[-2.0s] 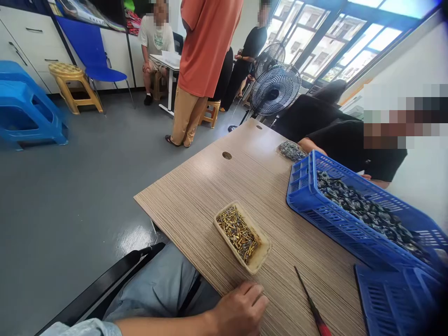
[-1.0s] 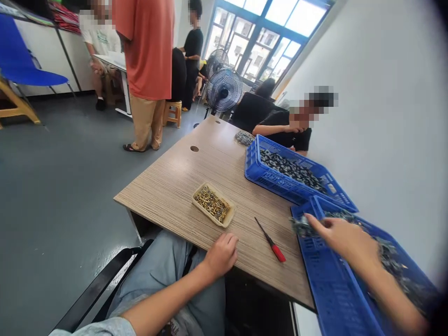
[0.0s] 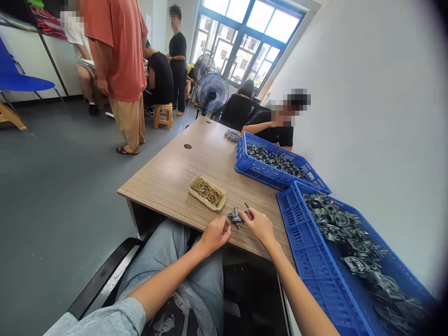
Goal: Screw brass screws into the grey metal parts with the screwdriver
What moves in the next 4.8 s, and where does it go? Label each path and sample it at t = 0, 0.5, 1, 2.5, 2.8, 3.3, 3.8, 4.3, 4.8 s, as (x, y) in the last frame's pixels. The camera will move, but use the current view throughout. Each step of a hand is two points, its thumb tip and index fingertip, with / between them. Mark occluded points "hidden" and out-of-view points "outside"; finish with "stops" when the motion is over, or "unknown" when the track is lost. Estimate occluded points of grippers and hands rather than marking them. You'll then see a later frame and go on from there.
left hand: (229, 229)/(230, 227) (229, 230)/(230, 229) (229, 231)/(229, 230) (199, 182)/(199, 185) (197, 182)/(198, 183) (220, 250)/(216, 251) (221, 254)/(219, 252) (220, 254)/(226, 254) (244, 218)/(245, 218)
right hand: (240, 211)/(249, 221) (233, 213)/(243, 216) (246, 213)/(251, 223) (257, 222)/(250, 228) (260, 221)/(253, 227) (223, 257)/(221, 247) (223, 254)/(220, 255) (226, 252)/(222, 256) (270, 245)/(265, 247)

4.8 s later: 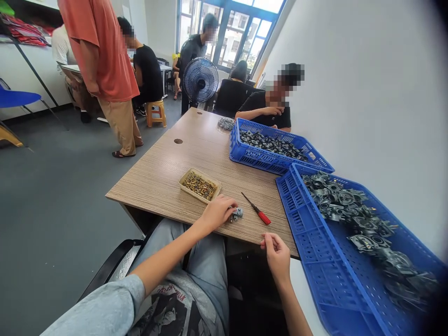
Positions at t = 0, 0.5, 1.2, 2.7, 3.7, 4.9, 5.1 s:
red-handled screwdriver: (256, 209) (256, 209) (256, 209) (267, 229) (261, 230) stops
left hand: (236, 209)/(237, 209) (234, 205)/(236, 206) (237, 211)/(237, 212) (234, 218)/(235, 215) stops
right hand: (265, 233)/(262, 236) (270, 237)/(266, 238) (268, 235)/(264, 238) (277, 238)/(274, 228) (271, 238)/(269, 230) (268, 236)/(272, 234) (268, 239)/(272, 233)

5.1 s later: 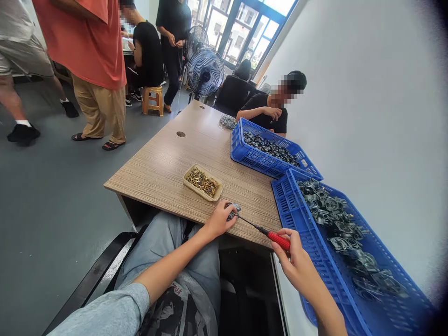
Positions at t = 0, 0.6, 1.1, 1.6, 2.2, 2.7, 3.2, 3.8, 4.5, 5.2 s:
left hand: (236, 217)/(237, 213) (236, 218)/(238, 213) (236, 217)/(237, 213) (236, 217)/(237, 213) (236, 217)/(237, 212) (235, 217)/(237, 212) (236, 216)/(237, 212) (235, 216)/(237, 212) (236, 217)/(238, 210) (236, 218)/(238, 202)

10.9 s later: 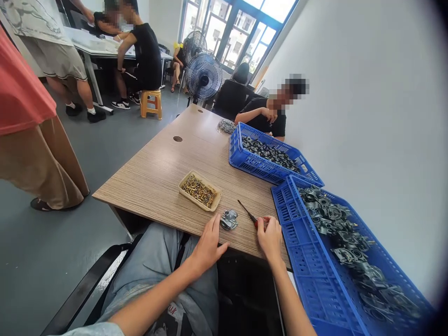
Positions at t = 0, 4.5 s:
left hand: (227, 242)/(222, 215) (196, 306)/(201, 294)
right hand: (260, 218)/(262, 220) (271, 193)/(273, 194)

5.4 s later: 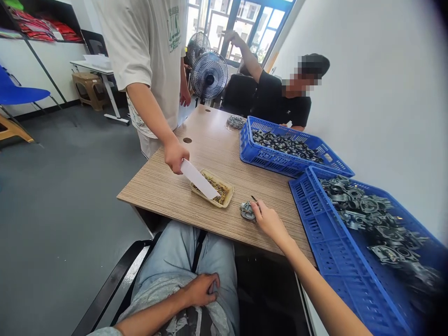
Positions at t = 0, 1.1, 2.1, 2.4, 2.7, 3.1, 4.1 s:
grey metal part: (248, 211) (248, 214) (261, 216) (254, 217) (248, 217) stops
left hand: (216, 299)/(219, 290) (221, 288)/(226, 284) (262, 214)/(259, 211) (256, 210)/(258, 209) (249, 208)/(253, 206) (241, 205)/(245, 203) (208, 193)/(212, 193)
right hand: (252, 205)/(252, 209) (252, 218)/(253, 208) (279, 229)/(275, 230) stops

